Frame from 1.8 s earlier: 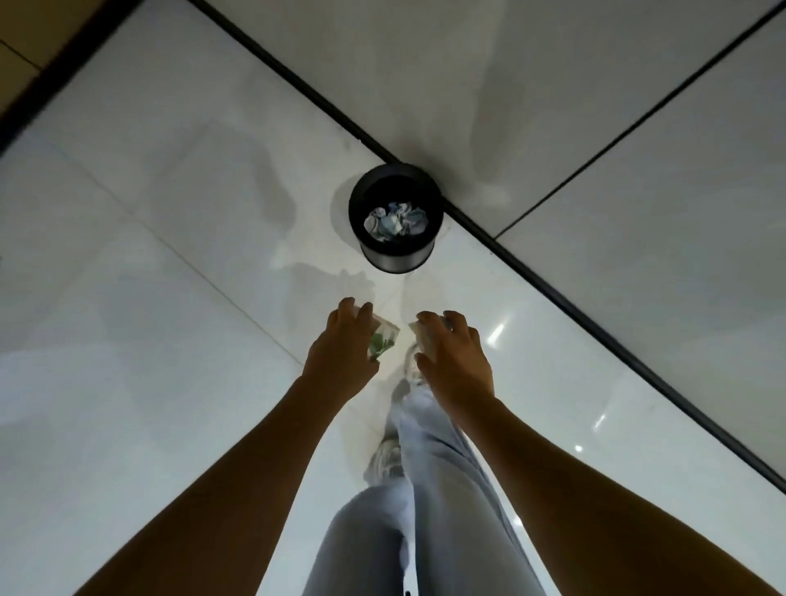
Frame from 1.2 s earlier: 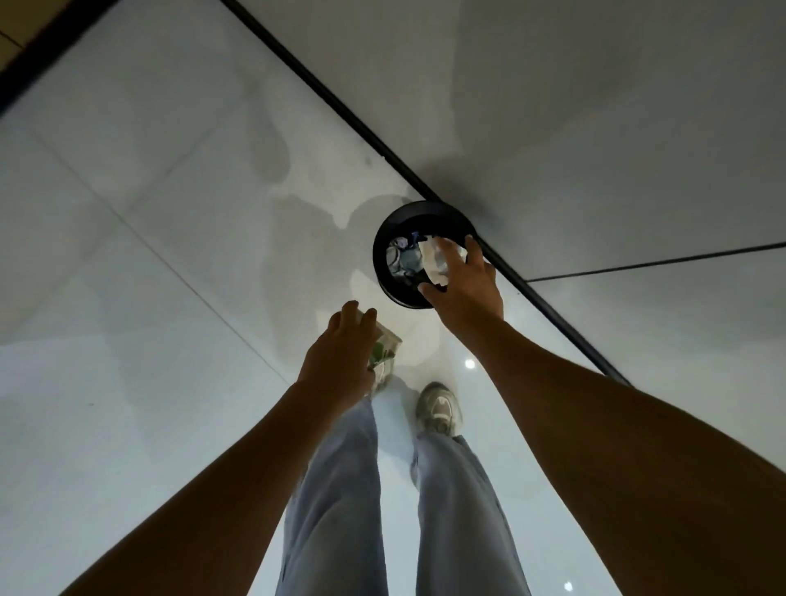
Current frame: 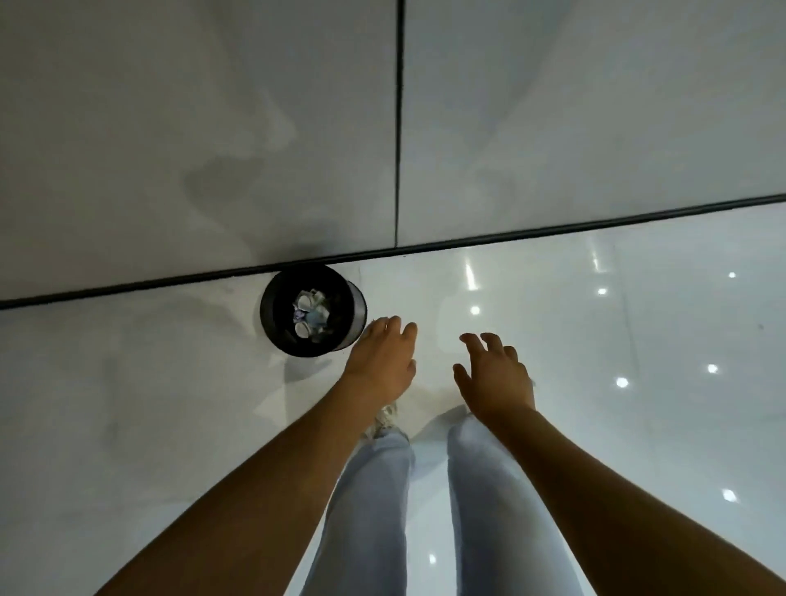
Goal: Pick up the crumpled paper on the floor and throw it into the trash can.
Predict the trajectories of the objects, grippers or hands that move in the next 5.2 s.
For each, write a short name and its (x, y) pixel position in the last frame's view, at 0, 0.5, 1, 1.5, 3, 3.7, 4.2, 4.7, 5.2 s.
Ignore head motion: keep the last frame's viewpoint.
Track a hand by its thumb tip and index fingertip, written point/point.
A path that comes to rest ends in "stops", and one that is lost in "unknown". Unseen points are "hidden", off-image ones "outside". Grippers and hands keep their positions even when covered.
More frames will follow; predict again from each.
left hand: (415, 351)/(412, 321) (636, 404)/(627, 376) outside outside outside outside outside outside outside
right hand: (459, 361)/(465, 332) (657, 421)/(666, 400) outside outside outside outside outside outside outside

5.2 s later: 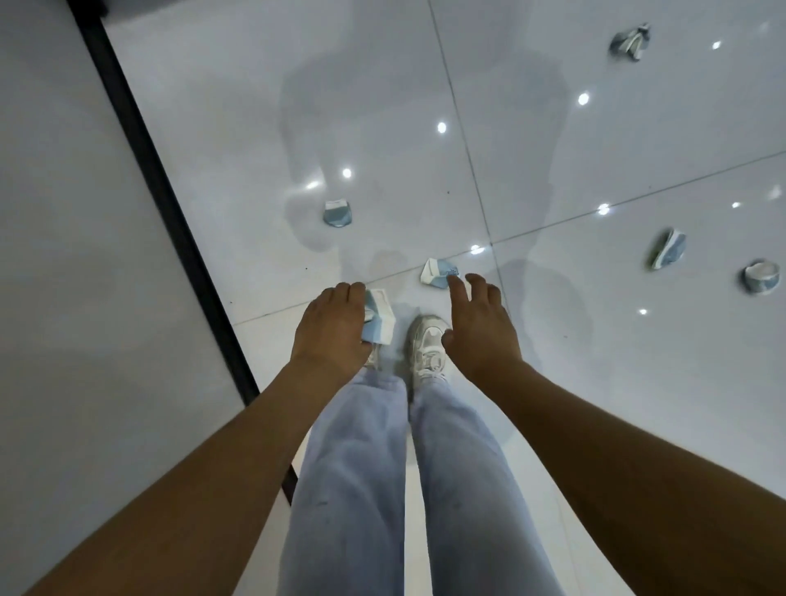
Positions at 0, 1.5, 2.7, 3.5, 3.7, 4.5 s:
crumpled blue and white paper cup: (377, 316) (542, 283) outside outside outside outside
crumpled blue and white paper cup: (438, 273) (618, 345) outside outside outside outside
left hand: (368, 335)/(362, 289) (506, 298)/(551, 225) outside outside outside outside
right hand: (453, 326)/(455, 272) (620, 393)/(655, 298) outside outside outside outside

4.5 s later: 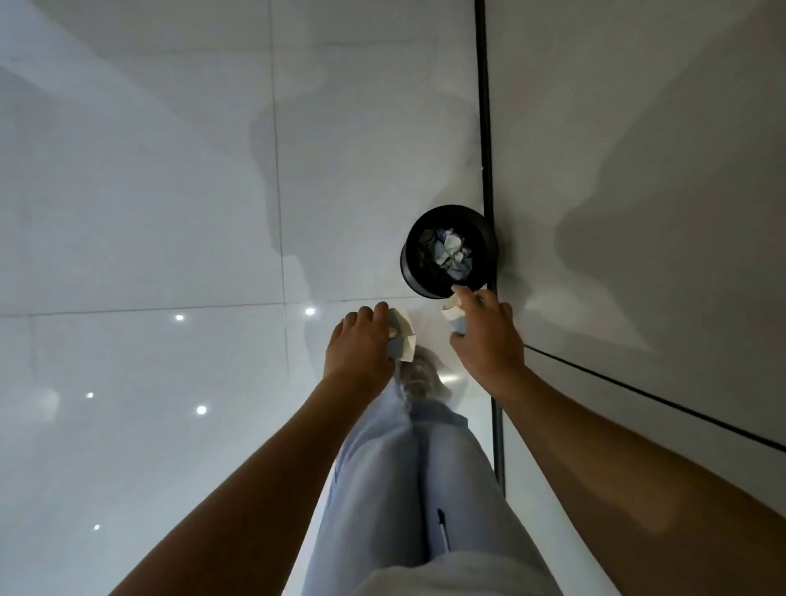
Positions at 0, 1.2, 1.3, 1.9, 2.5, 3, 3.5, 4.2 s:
left hand: (397, 355)/(387, 304) (430, 282)/(421, 247) (415, 293)/(404, 266) (290, 474)/(267, 454) outside outside outside outside
right hand: (455, 332)/(459, 284) (442, 286)/(454, 255) (433, 298)/(437, 264) (302, 456)/(283, 427) outside outside outside outside

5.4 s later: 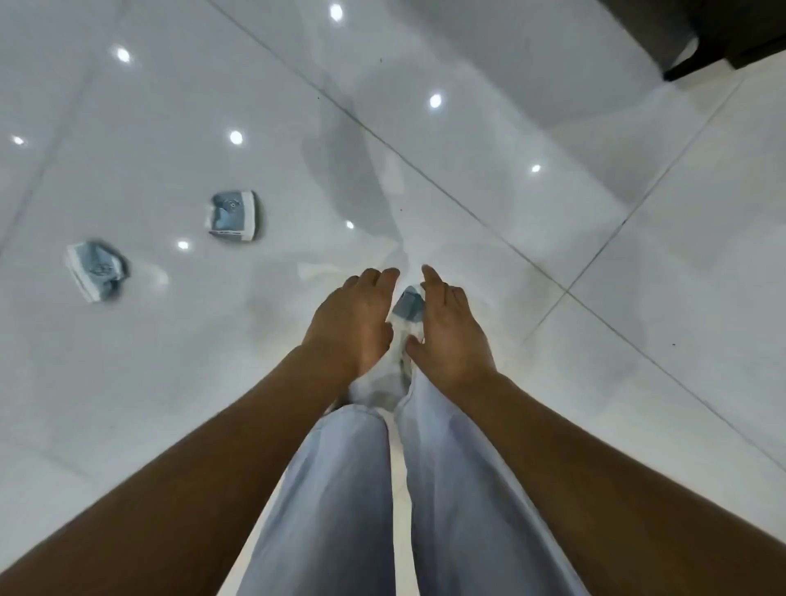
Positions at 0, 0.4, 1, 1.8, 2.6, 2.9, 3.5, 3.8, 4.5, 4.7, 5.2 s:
crumpled blue and white paper cup: (410, 305) (278, 429) outside (169, 296) hidden hidden hidden outside outside outside outside
crumpled blue and white paper cup: (232, 215) (232, 215) (232, 215) (224, 225) hidden hidden hidden outside outside outside outside
left hand: (392, 317)/(398, 262) (255, 443)/(272, 352) outside (174, 315)/(156, 290) unknown
right hand: (398, 331)/(423, 263) (256, 454)/(246, 305) (13, 402)/outside (230, 236)/(211, 218) unknown

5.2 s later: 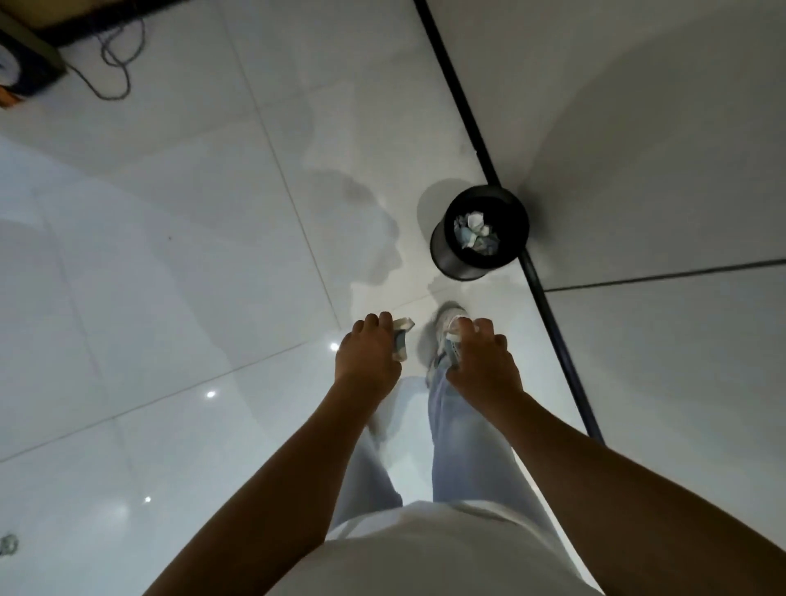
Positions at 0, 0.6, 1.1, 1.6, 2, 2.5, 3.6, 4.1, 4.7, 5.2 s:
crumpled blue and white paper cup: (402, 338) (461, 231) hidden hidden hidden hidden hidden hidden hidden hidden
crumpled blue and white paper cup: (453, 347) (495, 203) hidden hidden hidden hidden hidden hidden hidden hidden
left hand: (389, 351)/(387, 322) (458, 245)/(451, 214) (501, 211)/(503, 175) (502, 251)/(506, 230) (524, 307)/(536, 292) (551, 523)/(567, 512) outside outside outside outside
right hand: (448, 359)/(461, 319) (493, 223)/(503, 182) (536, 250)/(549, 225) (521, 265)/(540, 244) (533, 358)/(560, 346) (531, 576)/(556, 582) outside outside outside outside

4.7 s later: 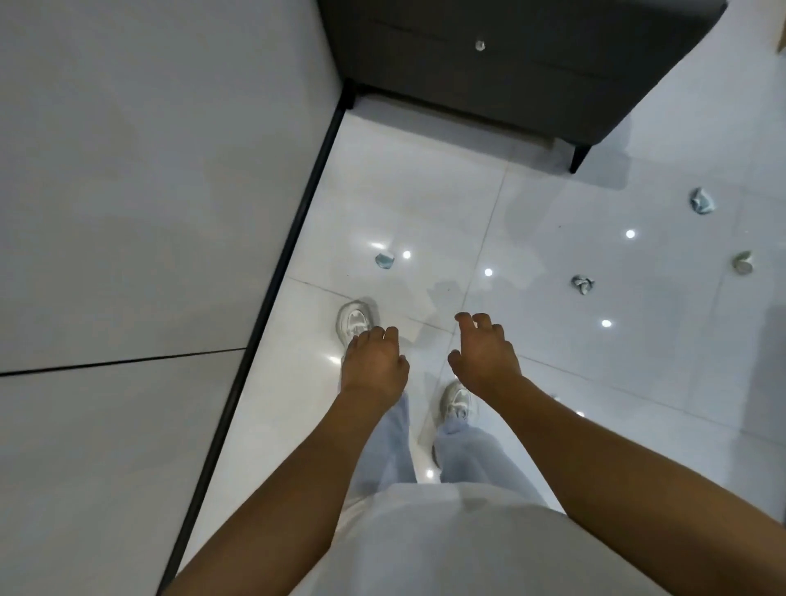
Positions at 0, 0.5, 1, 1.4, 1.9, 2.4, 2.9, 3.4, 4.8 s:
crumpled blue and white paper cup: (384, 259) (384, 259) (384, 259) (384, 259) (380, 261) (388, 251) (432, 266) (533, 349) (552, 378)
left hand: (401, 348)/(391, 327) (326, 238)/(324, 228) (348, 250)/(347, 244) (362, 262)/(360, 255) (372, 258)/(370, 252) (384, 251)/(388, 247) (427, 260)/(431, 258) (530, 335)/(536, 338) (551, 372)/(556, 374)
right hand: (458, 349)/(460, 314) (383, 242)/(390, 220) (380, 253)/(390, 236) (379, 261)/(391, 244) (384, 262)/(385, 259) (389, 250)/(389, 245) (450, 277)/(458, 264) (552, 386)/(566, 378) (542, 407)/(559, 396)

